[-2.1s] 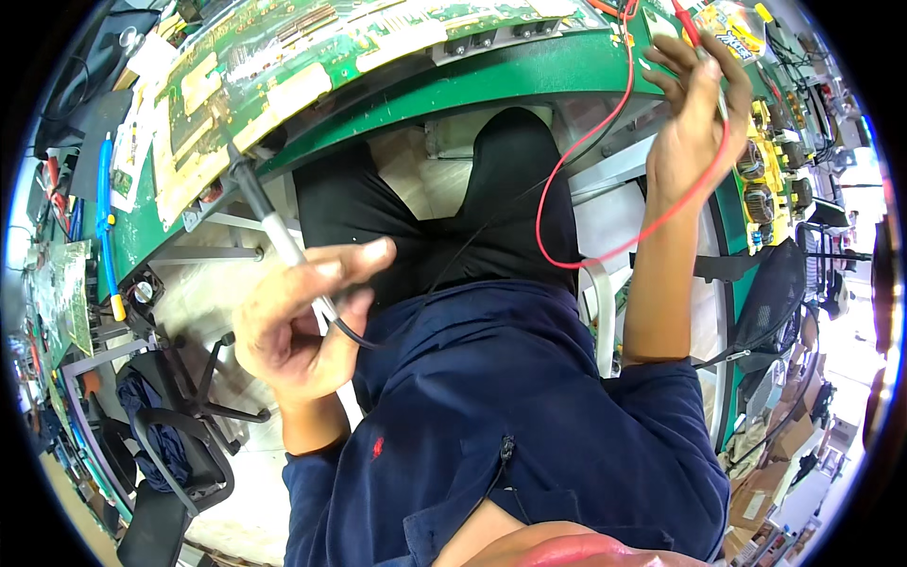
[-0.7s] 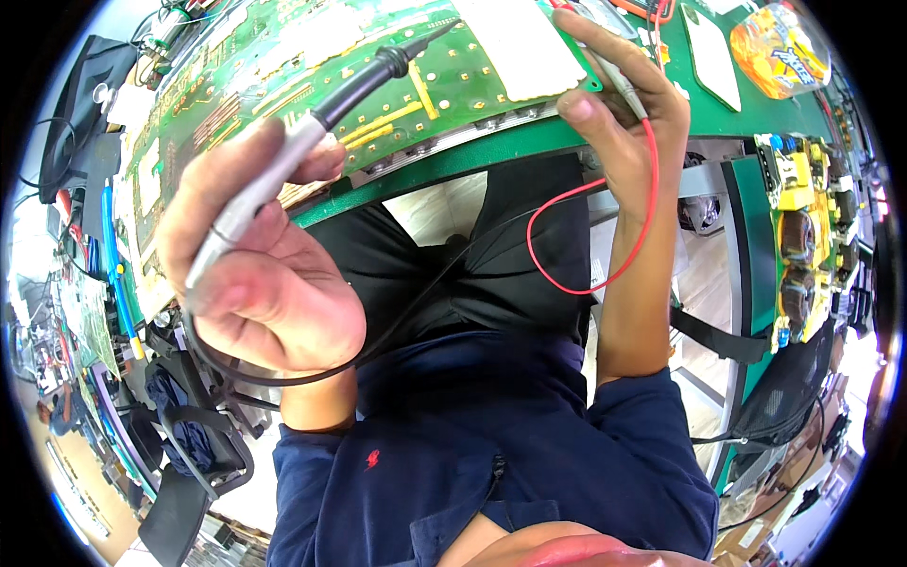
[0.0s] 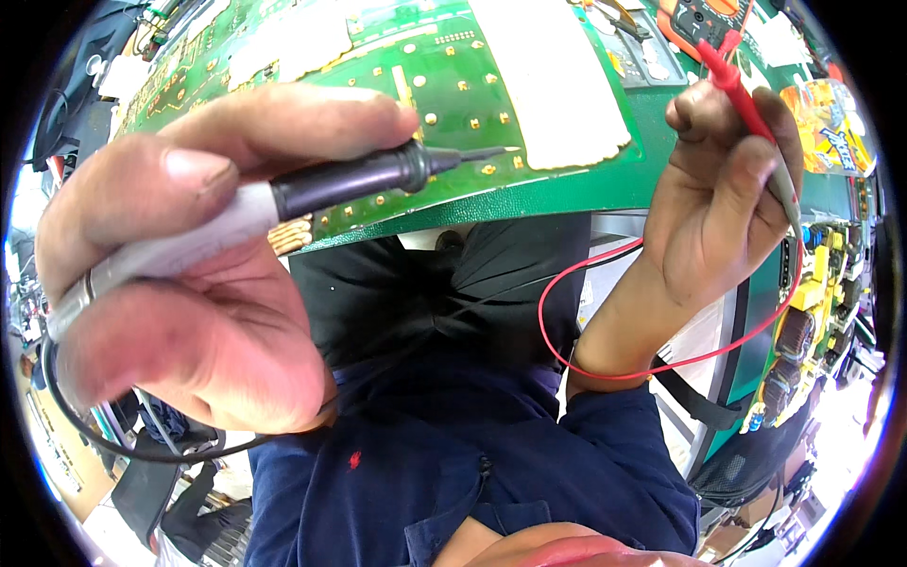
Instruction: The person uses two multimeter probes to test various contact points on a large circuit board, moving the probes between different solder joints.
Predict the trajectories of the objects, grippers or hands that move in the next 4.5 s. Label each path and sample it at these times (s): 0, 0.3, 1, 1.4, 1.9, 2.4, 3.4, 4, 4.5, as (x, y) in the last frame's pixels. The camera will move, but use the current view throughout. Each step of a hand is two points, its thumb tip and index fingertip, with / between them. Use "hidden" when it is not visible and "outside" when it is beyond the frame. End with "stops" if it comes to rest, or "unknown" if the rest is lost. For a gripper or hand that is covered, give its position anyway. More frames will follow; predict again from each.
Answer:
black and gray multimeter probe: (262, 204) (317, 202) (299, 267) (312, 236) (313, 243) (324, 234) (325, 209) (350, 208) (366, 191)
red and gray multimeter probe: (748, 113) (725, 152) (721, 163) (723, 162) (719, 157) (724, 167) (722, 159) (710, 142) (710, 138)
left hand: (90, 420)/(157, 151) (67, 441)/(157, 133) (95, 404)/(171, 189) (89, 399)/(172, 167) (91, 402)/(178, 180) (93, 396)/(181, 168) (85, 380)/(191, 141) (98, 373)/(203, 142) (104, 357)/(227, 102)
right hand: (794, 180)/(760, 80) (801, 200)/(746, 114) (806, 213)/(742, 120) (801, 211)/(745, 118) (801, 196)/(743, 113) (802, 199)/(740, 113) (802, 198)/(743, 112) (792, 162)/(722, 94) (781, 152)/(711, 87)

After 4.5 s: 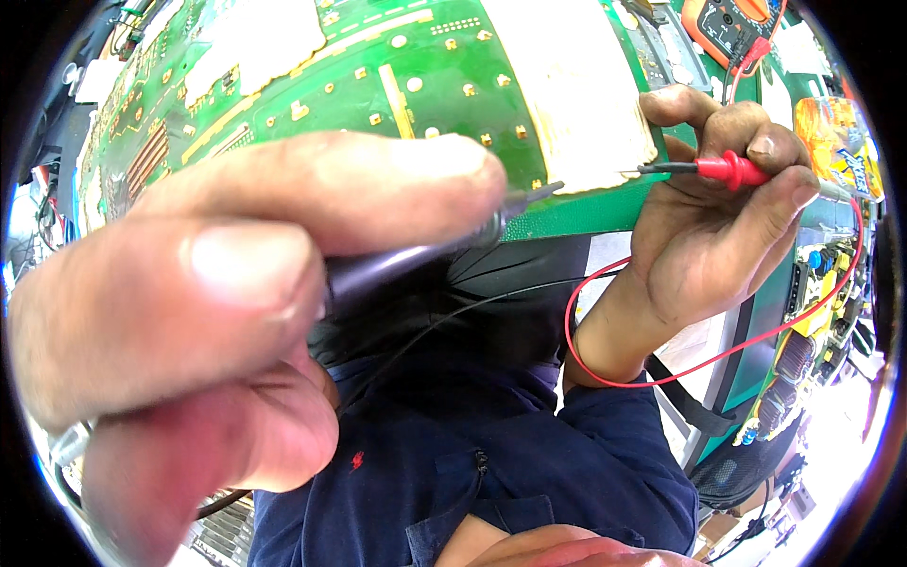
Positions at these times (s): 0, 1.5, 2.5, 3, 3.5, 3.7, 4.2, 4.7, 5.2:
black and gray multimeter probe: (337, 285) (294, 317) (294, 271) (303, 278) (269, 230) (257, 186) (243, 186) (268, 196) (268, 205)
red and gray multimeter probe: (743, 172) (747, 158) (763, 161) (769, 162) (753, 159) (747, 149) (742, 146) stops
left hand: (112, 499)/(125, 227) (228, 498)/(292, 225) (369, 284)/(357, 183) (331, 346)/(354, 170) (87, 371)/(219, 71) (64, 351)/(171, 89) (59, 354)/(139, 99) (64, 364)/(154, 97) (64, 344)/(178, 104)
right hand: (815, 199)/(752, 115) (753, 151)/(706, 119) (740, 149)/(678, 130) (753, 155)/(682, 131) (807, 195)/(712, 112) (792, 174)/(705, 93) (808, 195)/(721, 93) (796, 187)/(717, 107) (815, 218)/(739, 121)

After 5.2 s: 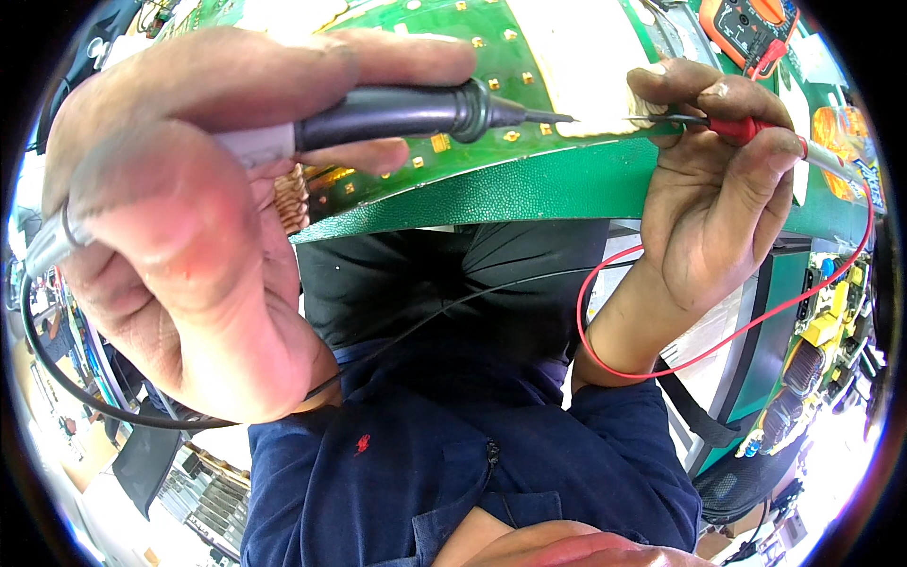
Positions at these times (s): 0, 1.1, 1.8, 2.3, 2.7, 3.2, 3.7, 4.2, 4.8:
black and gray multimeter probe: (291, 136) (323, 49) (277, 98) (281, 93) (298, 84) (307, 81) (305, 74) (331, 64) (320, 62)
red and gray multimeter probe: (748, 132) (779, 147) (768, 150) (764, 147) (761, 149) (759, 148) (756, 148) (759, 150) (757, 143)
left hand: (73, 244)/(221, 42) outside/(373, 17) (44, 215)/(225, 1) (44, 228)/outside (40, 231)/outside (44, 221)/outside (50, 195)/outside (52, 190)/outside (53, 163)/outside
right hand: (827, 208)/(748, 102) (746, 137)/(692, 97) (810, 203)/(720, 96) (805, 202)/(716, 109) (806, 200)/(715, 101) (807, 202)/(715, 104) (807, 198)/(723, 104) (805, 194)/(722, 106) (799, 186)/(716, 102)

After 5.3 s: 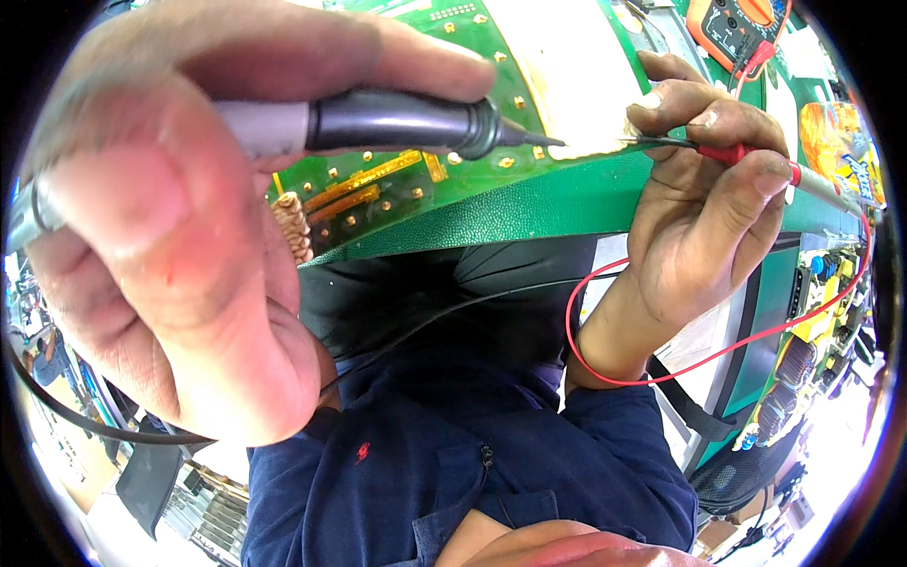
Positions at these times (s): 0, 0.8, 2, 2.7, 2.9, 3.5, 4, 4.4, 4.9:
black and gray multimeter probe: (305, 126) (315, 159) (277, 140) (306, 193) (193, 325) (251, 349) (284, 340) (339, 343) (325, 358)
red and gray multimeter probe: (745, 159) (745, 156) (752, 156) (752, 157) (750, 155) (767, 164) (760, 153) (753, 147) (750, 138)
left hand: (48, 238)/(251, 14) (43, 253)/(243, 36) (67, 207)/(282, 132) (93, 281)/(247, 85) (195, 311)/(273, 163) (413, 302)/(373, 248) (418, 315)/(415, 237) (450, 283)/(456, 204) (463, 263)/(475, 215)
right hand: (784, 197)/(706, 123) (783, 210)/(709, 132) (786, 187)/(697, 107) (790, 195)/(703, 111) (787, 192)/(703, 108) (731, 151)/(681, 120) (730, 138)/(675, 102) (728, 125)/(665, 98) (724, 118)/(666, 98)

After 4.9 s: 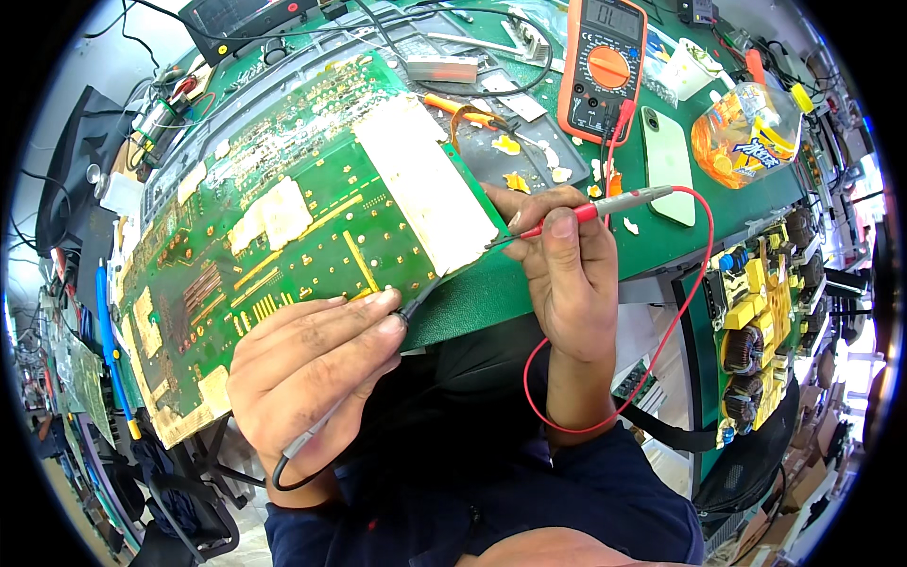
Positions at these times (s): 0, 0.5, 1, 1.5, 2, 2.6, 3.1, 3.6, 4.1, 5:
black and gray multimeter probe: (335, 404) (326, 370) (328, 372) (326, 377) (325, 381) (318, 332) (309, 304) (308, 302) (300, 284) (306, 289)
red and gray multimeter probe: (584, 213) (579, 207) (589, 236) (583, 240) (582, 238) (572, 235) (584, 228) (581, 226) (588, 231) (580, 228)
left hand: (402, 351)/(397, 325) (385, 351)/(379, 312) (385, 367)/(367, 314) (389, 378)/(367, 317) (390, 379)/(372, 324) (357, 345)/(352, 292) (349, 318)/(345, 263) (343, 313)/(344, 264) (341, 288)/(355, 261) (339, 300)/(348, 255)
right hand: (557, 211)/(518, 214) (566, 205)/(525, 206) (598, 231)/(541, 198) (610, 245)/(541, 205) (615, 246)/(544, 206) (624, 248)/(542, 210) (610, 228)/(548, 198) (603, 223)/(544, 198) (532, 241)/(515, 225) (580, 225)/(531, 202)

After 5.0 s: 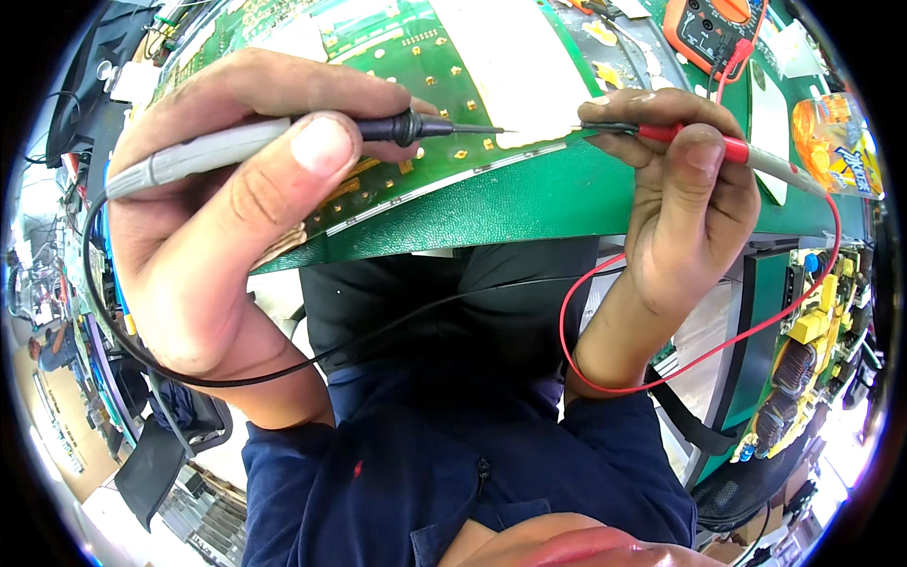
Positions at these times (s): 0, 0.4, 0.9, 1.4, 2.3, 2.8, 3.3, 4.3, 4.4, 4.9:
red and gray multimeter probe: (706, 143) (700, 143) (698, 141) (699, 138) (708, 132) (704, 128) (703, 127) (714, 173) (713, 173) (706, 169)
left hand: (326, 144)/(364, 91) (306, 148)/(339, 100) (304, 157)/(323, 104) (299, 152)/(325, 100) (332, 132)/(361, 87) (327, 126)/(359, 77) (323, 119)/(357, 71) (366, 137)/(374, 95) (361, 139)/(372, 93) (359, 140)/(374, 91)
right hand: (711, 138)/(642, 90) (727, 149)/(644, 95) (734, 152)/(643, 99) (747, 153)/(647, 84) (742, 146)/(667, 96) (748, 154)/(668, 101) (737, 137)/(654, 84) (694, 160)/(657, 120) (691, 163)/(654, 117) (695, 165)/(649, 112)

